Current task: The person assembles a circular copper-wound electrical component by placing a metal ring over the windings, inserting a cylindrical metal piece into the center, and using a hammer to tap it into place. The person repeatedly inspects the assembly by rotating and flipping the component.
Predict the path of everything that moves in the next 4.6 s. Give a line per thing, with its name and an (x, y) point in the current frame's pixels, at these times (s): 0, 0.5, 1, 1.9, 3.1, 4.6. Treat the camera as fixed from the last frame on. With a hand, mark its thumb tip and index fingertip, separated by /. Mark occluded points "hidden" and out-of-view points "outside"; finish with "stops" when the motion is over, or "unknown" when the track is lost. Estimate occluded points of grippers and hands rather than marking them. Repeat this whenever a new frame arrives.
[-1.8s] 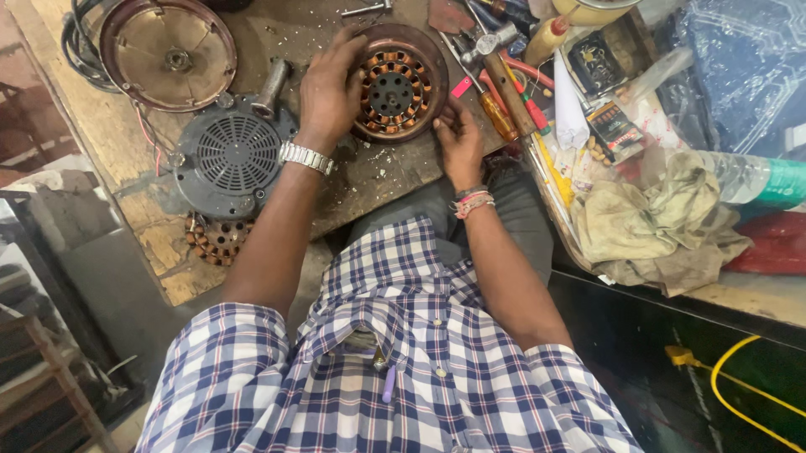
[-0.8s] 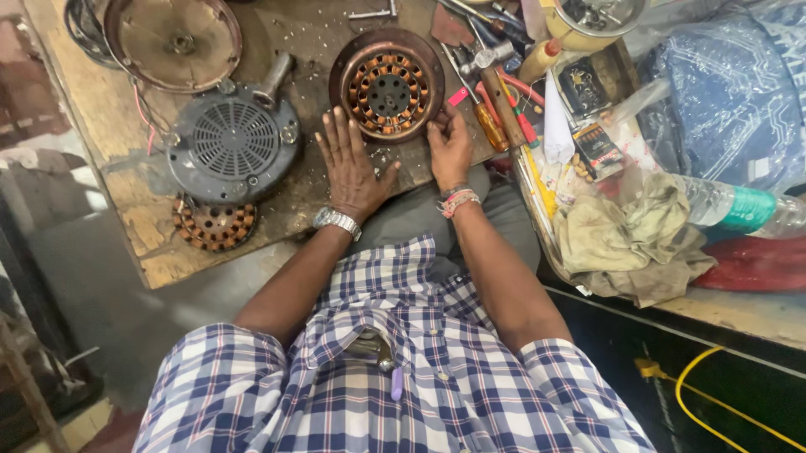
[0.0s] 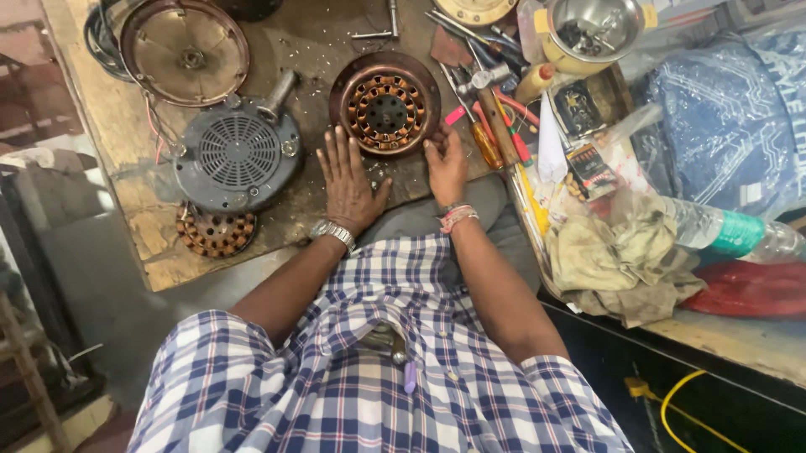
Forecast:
maroon motor cover with copper-wound stator: (385, 104) (385, 109) (391, 97) (426, 109) (420, 112) (415, 113)
copper-colored metal ring: (385, 109) (385, 114) (390, 100) (424, 114) (419, 117) (414, 119)
left hand: (389, 180)/(349, 136) (371, 155)/(317, 117) (344, 66)/(343, 67) (393, 98)/(382, 72) (383, 97)/(375, 65) (383, 104)/(370, 69)
right hand: (427, 144)/(435, 124) (425, 145)/(434, 126) (446, 126)/(443, 115) (443, 142)/(487, 110) (460, 139)/(483, 109) (447, 144)/(480, 111)

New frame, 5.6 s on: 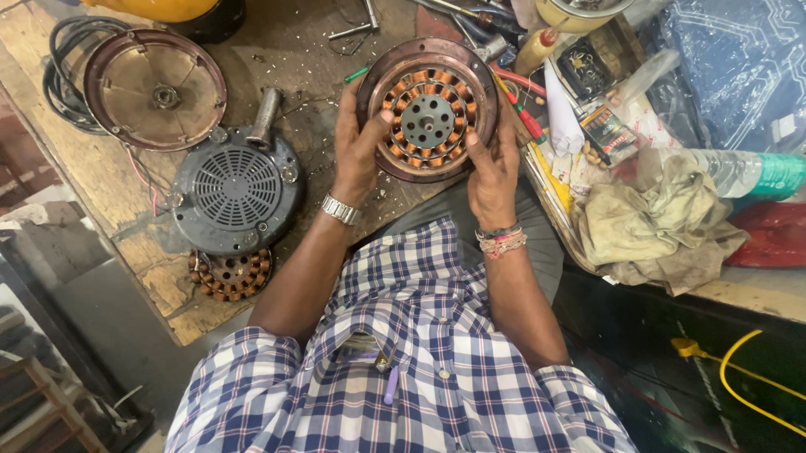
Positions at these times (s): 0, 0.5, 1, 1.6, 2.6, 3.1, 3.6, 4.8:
left hand: (388, 116)/(370, 73) (389, 106)/(372, 75) (387, 118)/(373, 74) (387, 138)/(371, 77) (396, 134)/(374, 78) (392, 123)/(372, 75) (393, 128)/(371, 80) (389, 120)/(372, 89)

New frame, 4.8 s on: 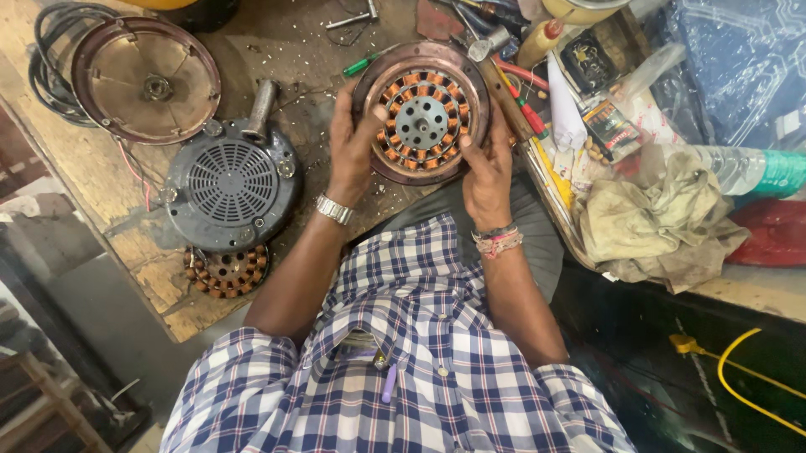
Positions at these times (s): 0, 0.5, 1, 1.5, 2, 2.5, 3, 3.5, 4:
maroon motor cover with copper-wound stator: (421, 113) (421, 114) (426, 124) (422, 119) (421, 119) (419, 121) (409, 103) (407, 100) (385, 98)
copper-colored metal ring: (421, 118) (421, 119) (426, 129) (422, 124) (421, 124) (418, 127) (405, 107) (399, 100) (376, 106)
left hand: (387, 114)/(371, 81) (394, 109)/(378, 85) (396, 115)/(383, 96) (388, 108)/(378, 90) (388, 107)/(377, 92) (377, 92)/(381, 79) (402, 79)/(361, 33) (427, 155)/(383, 43) (404, 159)/(353, 54)
right hand: (462, 139)/(486, 96) (458, 140)/(485, 96) (466, 128)/(484, 98) (468, 129)/(482, 96) (452, 140)/(479, 99) (463, 141)/(477, 108) (444, 141)/(451, 113) (422, 130)/(430, 105) (394, 120)/(405, 99)

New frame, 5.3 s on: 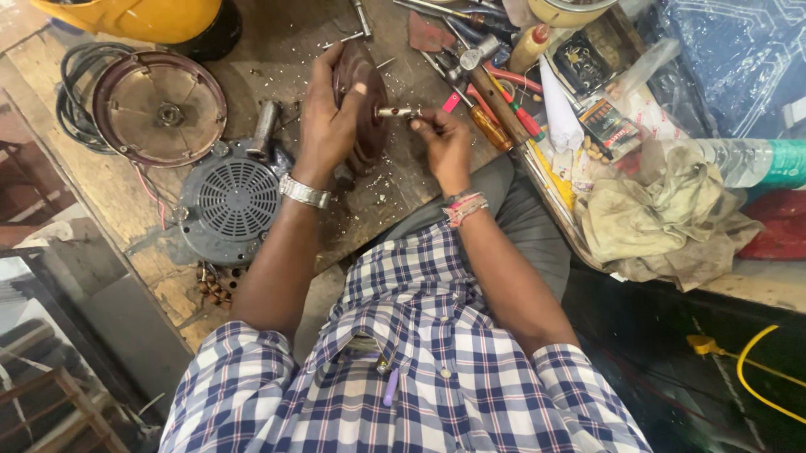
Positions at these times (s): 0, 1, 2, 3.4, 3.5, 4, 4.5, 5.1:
maroon motor cover with copper-wound stator: (363, 109) (373, 115) (349, 113) (364, 117) (365, 114) (364, 110) (392, 98) (395, 95)
copper-colored metal ring: hidden hidden hidden hidden (329, 122) (276, 118) (283, 110) (283, 110)
ball-peen hammer with wooden handle: (494, 92) (479, 75) (453, 122) (473, 129) stops
left hand: (359, 81)/(336, 44) (376, 87)/(358, 39) (360, 99)/(338, 35) (359, 44)/(336, 31) (336, 48)/(302, 30) (303, 76)/(283, 48) (371, 89)/(367, 66) (368, 91)/(370, 68)
right hand: (413, 122)/(416, 117) (468, 93)/(492, 74) (449, 134)/(444, 126) (360, 159)/(379, 104) (375, 151)/(382, 103) (411, 131)/(410, 102) (403, 146)/(447, 90) (382, 137)/(427, 88)

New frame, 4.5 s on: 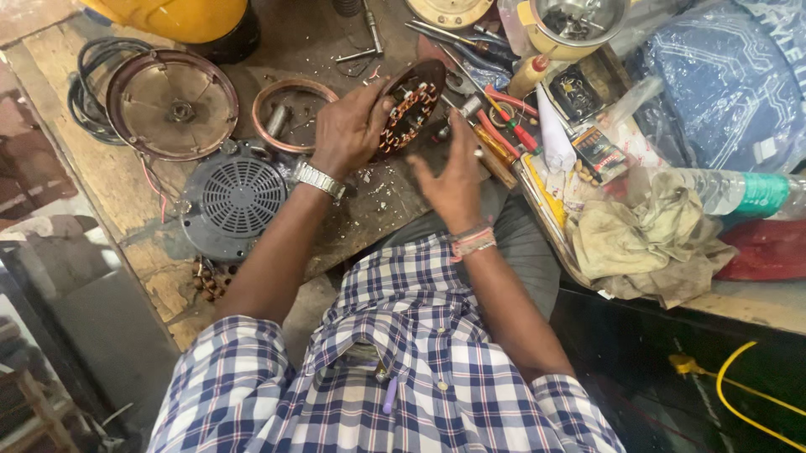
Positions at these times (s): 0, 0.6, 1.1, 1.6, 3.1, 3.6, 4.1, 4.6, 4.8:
maroon motor cover with copper-wound stator: (407, 111) (409, 109) (413, 112) (405, 119) (383, 126) (383, 127) (393, 134) (397, 122) (397, 135)
ball-peen hammer with wooden handle: (484, 143) (484, 143) (484, 143) (484, 143) (481, 173) (516, 150) (494, 177) (495, 183) (490, 186)
left hand: (388, 101)/(385, 79) (385, 102)/(389, 81) (391, 111)/(391, 85) (372, 94)/(380, 68) (364, 96)/(359, 56) (359, 99)/(356, 76) (385, 89)/(387, 62) (403, 104)/(371, 54) (397, 98)/(374, 77)
right hand: (412, 158)/(460, 108) (392, 148)/(438, 105) (385, 158)/(440, 97) (444, 143)/(450, 119) (479, 173)/(471, 174) (509, 157)/(497, 147) (482, 181)/(477, 173) (481, 188)/(479, 192) (478, 185)/(474, 187)

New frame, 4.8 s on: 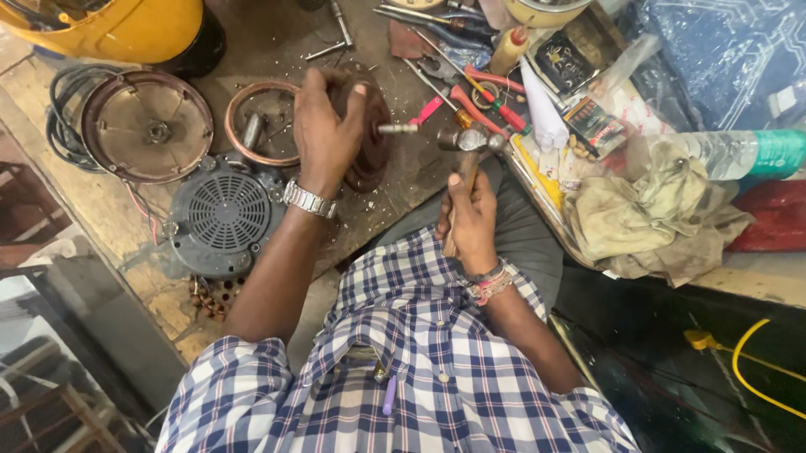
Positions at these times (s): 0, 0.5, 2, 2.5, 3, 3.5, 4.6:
maroon motor cover with copper-wound stator: (365, 132) (365, 131) (344, 138) (340, 142) (340, 132) (358, 145) (344, 137)
ball-peen hammer with wooden handle: (466, 174) (556, 148) (449, 153) (485, 151) (446, 160) (475, 164) (605, 143)
left hand: (358, 94)/(332, 74) (340, 97)/(323, 57) (345, 123)/(305, 67) (336, 116)/(302, 65) (336, 124)/(308, 73) (347, 117)/(314, 75) (322, 125)/(310, 96)
right hand: (454, 174)/(452, 176) (541, 156)/(525, 147) (458, 153)/(451, 167) (482, 156)/(469, 166) (437, 176)/(436, 177) (467, 166)/(458, 178) (581, 175)/(552, 176)

